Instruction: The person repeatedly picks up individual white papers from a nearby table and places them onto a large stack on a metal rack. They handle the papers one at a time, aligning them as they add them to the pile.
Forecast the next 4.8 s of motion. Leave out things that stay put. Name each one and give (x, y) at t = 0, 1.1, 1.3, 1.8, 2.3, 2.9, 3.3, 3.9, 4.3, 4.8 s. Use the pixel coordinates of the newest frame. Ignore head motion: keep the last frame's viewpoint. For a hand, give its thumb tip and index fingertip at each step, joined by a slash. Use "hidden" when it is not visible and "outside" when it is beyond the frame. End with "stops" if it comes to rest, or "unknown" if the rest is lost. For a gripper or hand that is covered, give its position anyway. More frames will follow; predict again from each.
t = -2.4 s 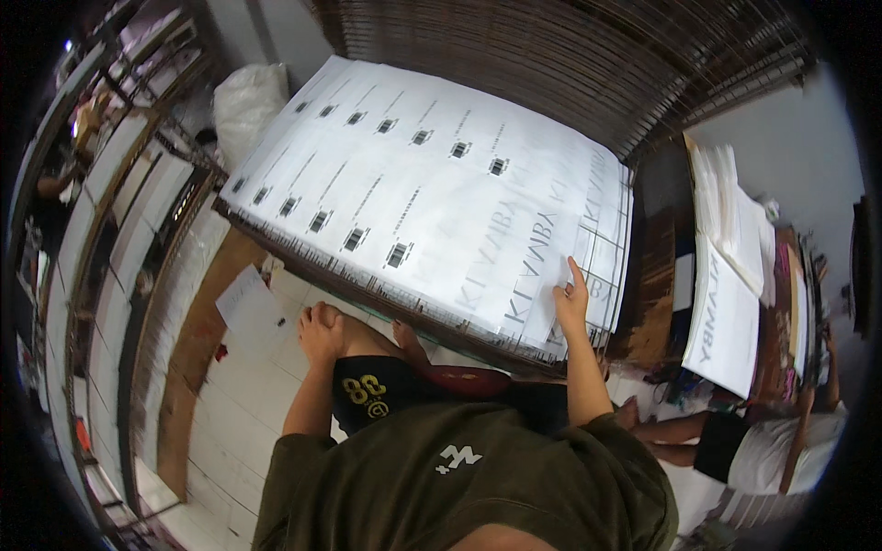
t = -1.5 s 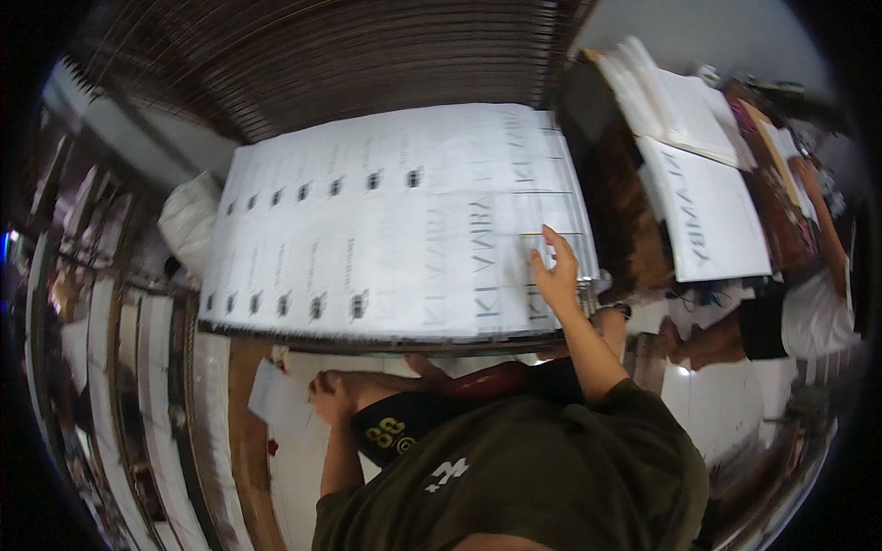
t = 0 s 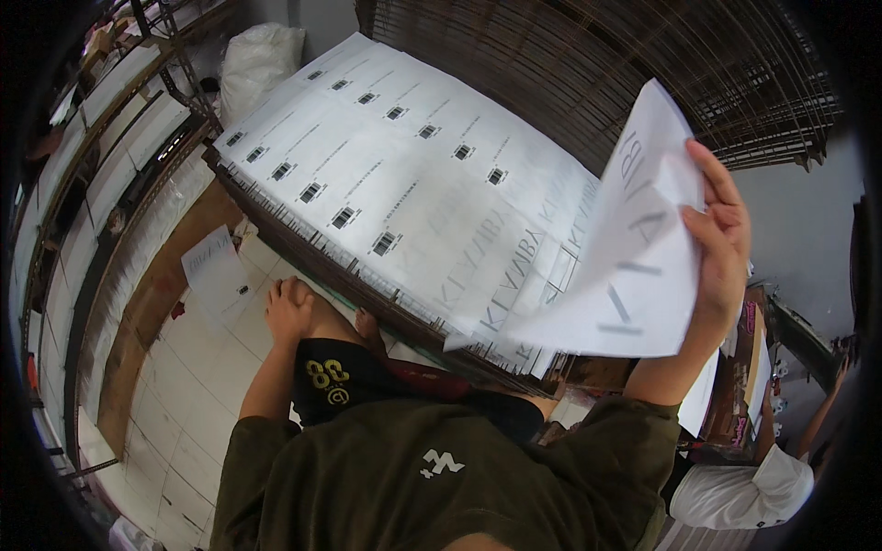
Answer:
white KLAMBY printed sheet: (634, 248) (503, 283) (501, 283) (495, 297) stops
white KLAMBY printed sheet: hidden (762, 383) (762, 383) (762, 383) (762, 383) (762, 383) (762, 383) (762, 383) (725, 360) (663, 343)
left hand: (308, 298)/(293, 279) (311, 296)/(297, 276) (310, 297)/(296, 277) (308, 297)/(294, 277) (307, 295)/(293, 274) (304, 293)/(289, 272) (299, 292)/(287, 271) (295, 292)/(285, 268) (323, 295)/(307, 272) (475, 201)/(527, 234)
right hand: (688, 212)/(699, 142) (569, 332)/(585, 305) (567, 332)/(584, 303) (568, 330)/(581, 306) (571, 328)/(582, 309) (582, 339)/(588, 334) (584, 338)/(597, 330) (722, 435)/(708, 415) (721, 394)/(721, 387) (693, 341)/(704, 299)

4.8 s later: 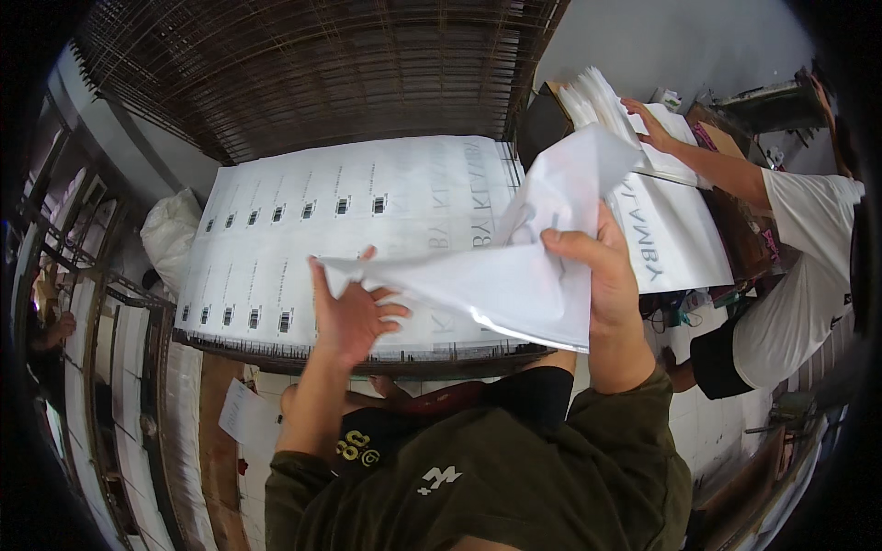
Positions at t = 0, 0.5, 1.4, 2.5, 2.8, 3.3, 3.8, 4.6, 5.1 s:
white KLAMBY printed sheet: (531, 259) (463, 152) (475, 195) (468, 187) stops
red padded chair: (444, 399) (444, 399) (444, 399) (444, 399) (444, 399) (444, 399) (444, 399) (247, 512) outside
left hand: (313, 263)/(381, 250) (356, 168)/(354, 136) (425, 240)/(421, 226) (405, 296)/(391, 276) (349, 417)/(330, 407) (422, 501)/(415, 484) (410, 522)/(398, 514) (294, 496)/(286, 517) outside
right hand: (549, 236)/(544, 183) (549, 126)/(521, 97) (538, 229)/(536, 217) (538, 239)/(544, 225) (556, 289)/(566, 273) (554, 267)/(563, 251) (477, 185)/(481, 165) (330, 154)/(330, 137) (355, 140)/(353, 123)

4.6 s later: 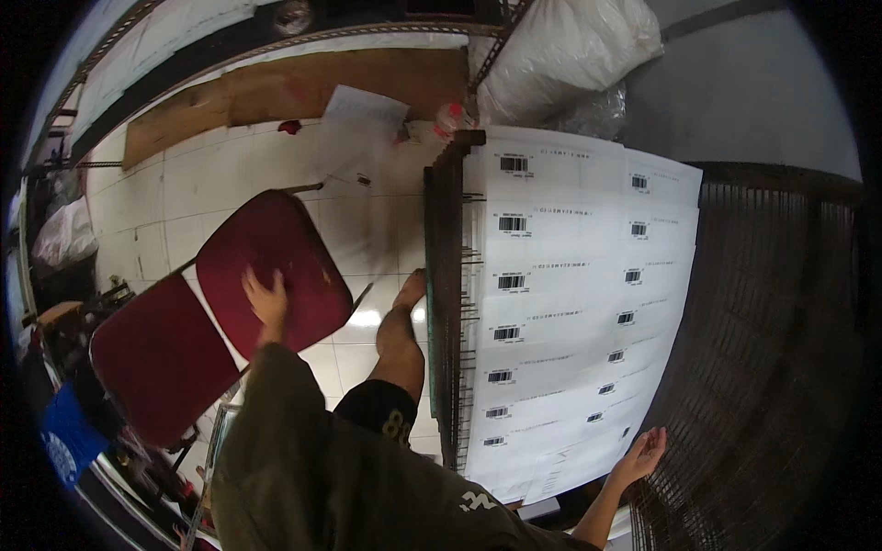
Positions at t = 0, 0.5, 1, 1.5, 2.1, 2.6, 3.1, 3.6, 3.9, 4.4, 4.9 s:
white KLAMBY printed sheet: outside outside outside outside outside outside outside outside outside (558, 516) (551, 483)
red padded chair: (234, 303) (193, 322) (185, 303) (280, 325) stops
left hand: (276, 273)/(245, 265) (158, 366)/(155, 391) (171, 326)/(151, 312) (409, 252)/(416, 215) (385, 374)/(402, 361) (429, 480)/(426, 468) (446, 433)/(444, 412) (425, 439)/(428, 412) (516, 541)/(497, 520) (598, 536)/(605, 520) (513, 493)/(539, 470)
right hand: (647, 436)/(664, 428) (622, 507)/(639, 500) (548, 528)/(562, 524) (388, 506)/(387, 505) (390, 501)/(395, 502) (451, 503)/(459, 500) outside outside outside outside (508, 536)/(528, 526)

